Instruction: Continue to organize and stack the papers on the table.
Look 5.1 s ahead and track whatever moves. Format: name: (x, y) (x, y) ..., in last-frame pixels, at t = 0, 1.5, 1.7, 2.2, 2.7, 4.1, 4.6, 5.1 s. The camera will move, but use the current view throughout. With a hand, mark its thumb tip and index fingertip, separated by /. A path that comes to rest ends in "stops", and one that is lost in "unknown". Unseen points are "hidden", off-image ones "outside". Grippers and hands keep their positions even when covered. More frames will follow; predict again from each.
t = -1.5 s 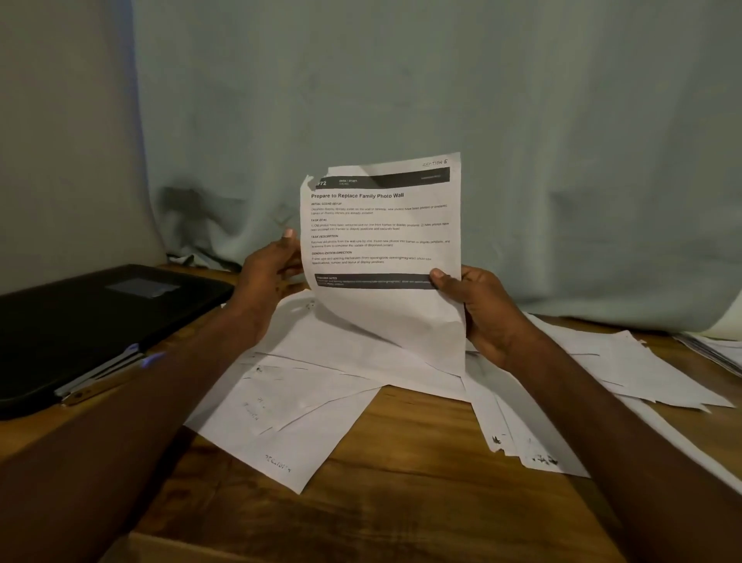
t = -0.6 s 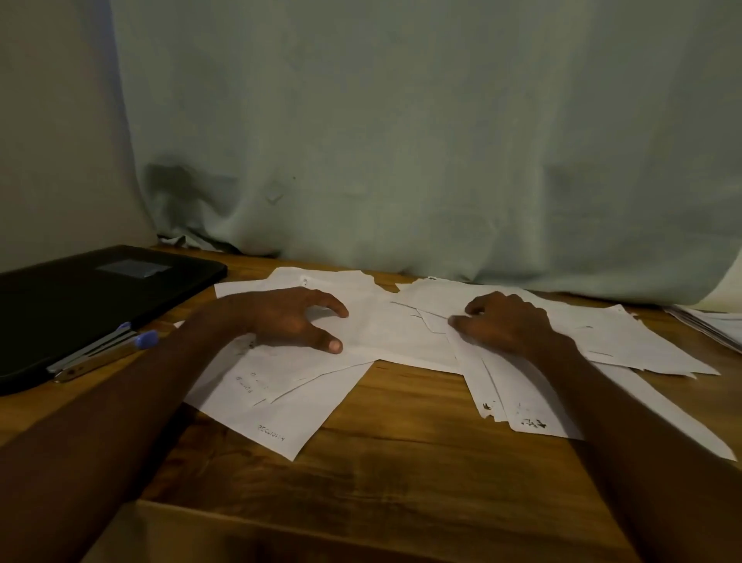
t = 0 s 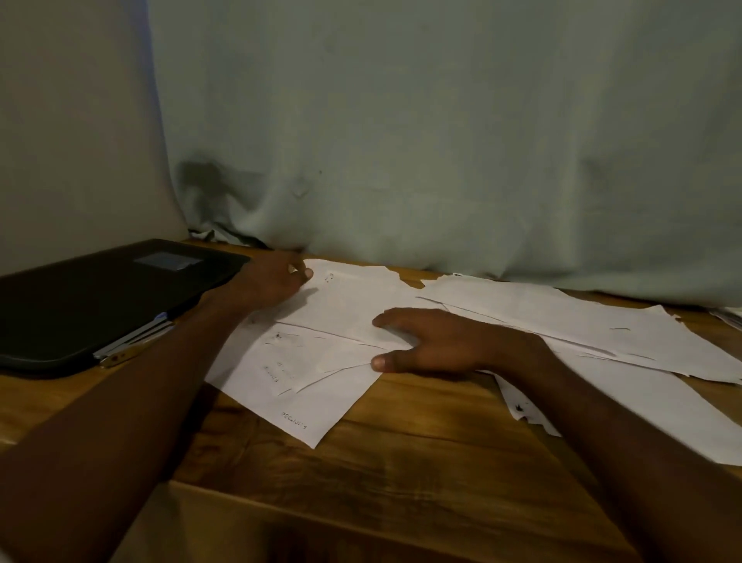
printed sheet titled Sesame Paste Drink: (365, 308) (396, 208) (404, 203) (417, 220) (424, 306) (470, 300) stops
white paper sheet: hidden (335, 308) (335, 308) (335, 308) (335, 308) (355, 299) (378, 331) (378, 331)
printed sheet titled Essential Oil: (632, 400) (632, 400) (632, 400) (632, 400) (632, 400) (632, 400) (632, 400) (694, 433)
left hand: (310, 270)/(304, 273) (334, 228)/(338, 222) (331, 223)/(334, 223) (340, 304)/(326, 282) (342, 341)/(344, 302) (282, 177)/(310, 217) (397, 284)/(388, 287) (570, 425)/(574, 366)
right hand: (376, 357)/(371, 319) (466, 230)/(449, 227) (471, 230)/(469, 219) (455, 272)/(436, 237) (447, 271)/(441, 277) (416, 324)/(385, 299) (515, 353)/(495, 322) (617, 442)/(581, 382)

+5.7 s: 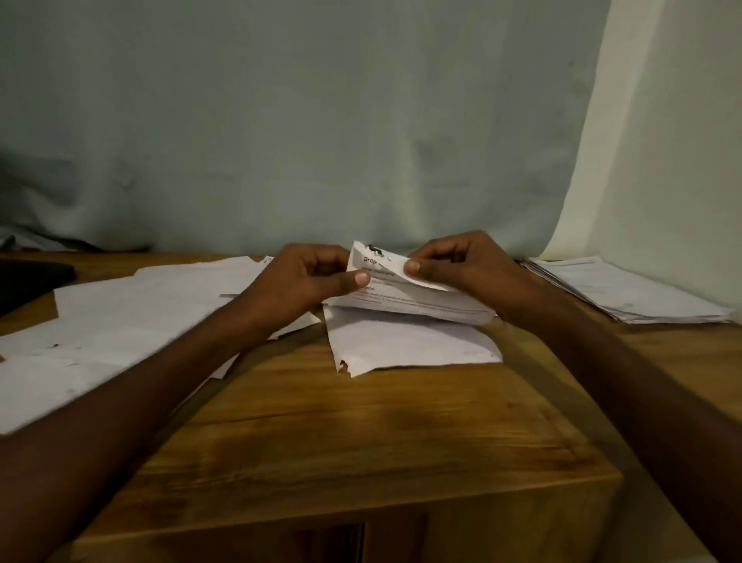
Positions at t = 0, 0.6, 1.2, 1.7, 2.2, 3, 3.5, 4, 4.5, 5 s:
printed sheet titled Essential Oil: (412, 293) (370, 264) (368, 273) (394, 333) (384, 299) (334, 314) (334, 314) (334, 314) (334, 314) (387, 379)
printed sheet titled Contact Lenses: (412, 342) (412, 342) (412, 342) (412, 342) (409, 351) (475, 239) (388, 275) (392, 311) (300, 236) (291, 274)
left hand: (363, 270)/(368, 270) (305, 250)/(312, 258) (325, 273)/(323, 259) (342, 322)/(359, 312) (339, 295)/(340, 280) (276, 209)/(329, 228) (282, 205)/(292, 195) (286, 217)/(296, 210) (241, 204)/(245, 201) (245, 245)/(242, 234)
right hand: (410, 263)/(403, 263) (430, 234)/(417, 237) (468, 283)/(478, 261) (478, 367)/(463, 340) (476, 359)/(475, 356) (554, 101)/(547, 103) (405, 132)/(401, 140) (410, 151)/(405, 170) (406, 168)/(400, 172) (465, 435)/(410, 359)

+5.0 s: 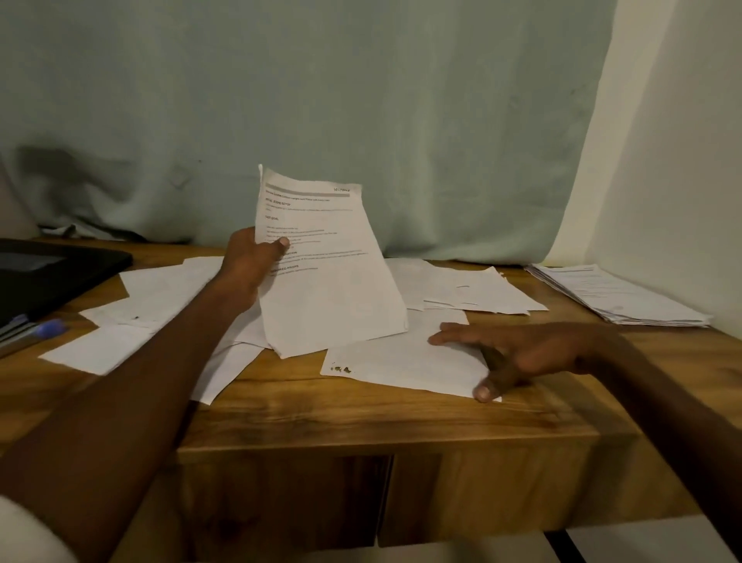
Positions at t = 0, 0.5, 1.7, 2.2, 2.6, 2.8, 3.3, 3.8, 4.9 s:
printed sheet titled Essential Oil: (412, 354) (416, 297) (387, 256) (371, 216) (321, 168) (318, 158) hidden hidden hidden
printed sheet titled Contact Lenses: (325, 267) (287, 234) (304, 249) (323, 253) (285, 233) (283, 227) (324, 228) (368, 209) (298, 233)
left hand: (288, 241)/(284, 231) (250, 227)/(247, 217) (279, 227)/(272, 218) (281, 223)/(279, 220) (248, 212)/(243, 210) (240, 206)/(238, 205) (286, 206)/(282, 203) (304, 271)/(308, 260) (264, 216)/(258, 212)
right hand: (475, 399)/(429, 341) (467, 304)/(462, 282) (384, 214)/(383, 208) (363, 243)/(357, 238) (359, 269)/(353, 267) (358, 276)/(351, 268) (363, 250)/(357, 237) (398, 238)/(400, 226) (347, 282)/(340, 277)

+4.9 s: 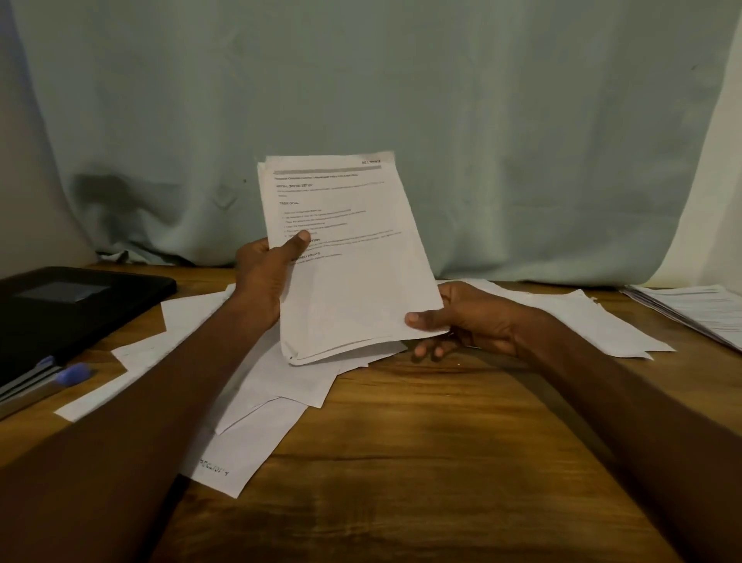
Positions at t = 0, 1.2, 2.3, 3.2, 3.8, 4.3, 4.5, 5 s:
printed sheet titled Sesame Paste Drink: (467, 337) (467, 337) (467, 337) (396, 306) (442, 202) (456, 195) (392, 211) (361, 324)
printed sheet titled Contact Lenses: (348, 258) (375, 321) (365, 251) (255, 236) (295, 208) (291, 203) (236, 183) (320, 229)
left hand: (309, 239)/(303, 234) (357, 262)/(357, 271) (336, 268)/(330, 251) (250, 261)/(246, 248) (283, 238)/(287, 221) (275, 232)/(276, 213) (241, 220)/(238, 203) (298, 250)/(298, 234)
right hand: (407, 318)/(398, 309) (436, 282)/(430, 275) (441, 265)/(429, 265) (425, 327)/(421, 312) (485, 233)/(483, 231) (510, 217)/(508, 206) (436, 254)/(426, 242) (385, 324)/(370, 322)

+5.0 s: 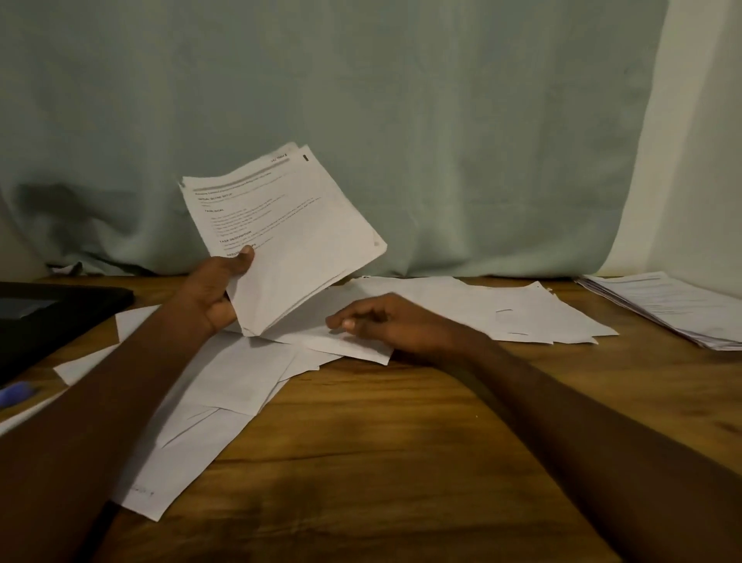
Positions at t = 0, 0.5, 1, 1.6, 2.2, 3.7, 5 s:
printed sheet titled Family Photo Wall: (423, 296) (412, 301) (407, 278) (439, 219) (429, 234) (292, 353) (292, 353)
printed sheet titled Sesame Paste Drink: (319, 325) (254, 386) stops
printed sheet titled Contact Lenses: (278, 232) (269, 273) (275, 255) (283, 243) (275, 230) (288, 291) (270, 237)
printed sheet titled Clean Glasses: hidden hidden (420, 307) hidden hidden (427, 302) (400, 270)
left hand: (256, 254)/(256, 239) (244, 276)/(248, 265) (246, 267)/(247, 249) (254, 259)/(257, 238) (250, 249)/(250, 227) (267, 294)/(267, 287) (247, 258)/(249, 238)
right hand: (343, 324)/(330, 323) (409, 322)/(417, 305) (441, 267)/(436, 270) (499, 245)/(503, 217) (478, 236)/(487, 223) (416, 328)/(425, 309) (431, 266)/(434, 265)

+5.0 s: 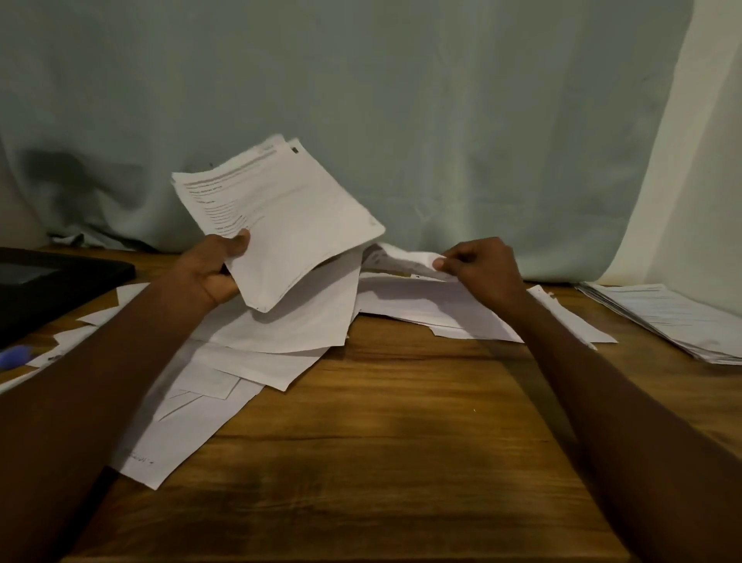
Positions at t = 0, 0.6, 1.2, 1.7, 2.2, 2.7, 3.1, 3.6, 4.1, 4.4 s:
printed sheet titled Contact Lenses: (278, 221) (304, 231) (307, 236) (299, 224) (307, 220) (346, 188) (334, 195) (366, 212) stops
printed sheet titled Clean Glasses: (406, 262) (430, 306) (422, 308) (441, 234) (447, 231) (448, 229) (415, 212) (360, 208) hidden hidden
left hand: (254, 240)/(257, 220) (276, 250)/(280, 231) (276, 251)/(279, 236) (271, 242)/(274, 224) (276, 235)/(279, 214) (312, 222)/(319, 193) (303, 215)/(292, 194) (318, 205)/(311, 184) (336, 227)/(332, 215) (332, 243)/(323, 229)
right hand: (437, 261)/(440, 260) (403, 307)/(397, 272) (433, 336)/(412, 309) (475, 212)/(465, 212) (499, 201)/(490, 195) (469, 168)/(462, 167) (427, 189)/(404, 206) (400, 229)/(405, 216) (387, 243)/(392, 228) (382, 250)/(390, 241)

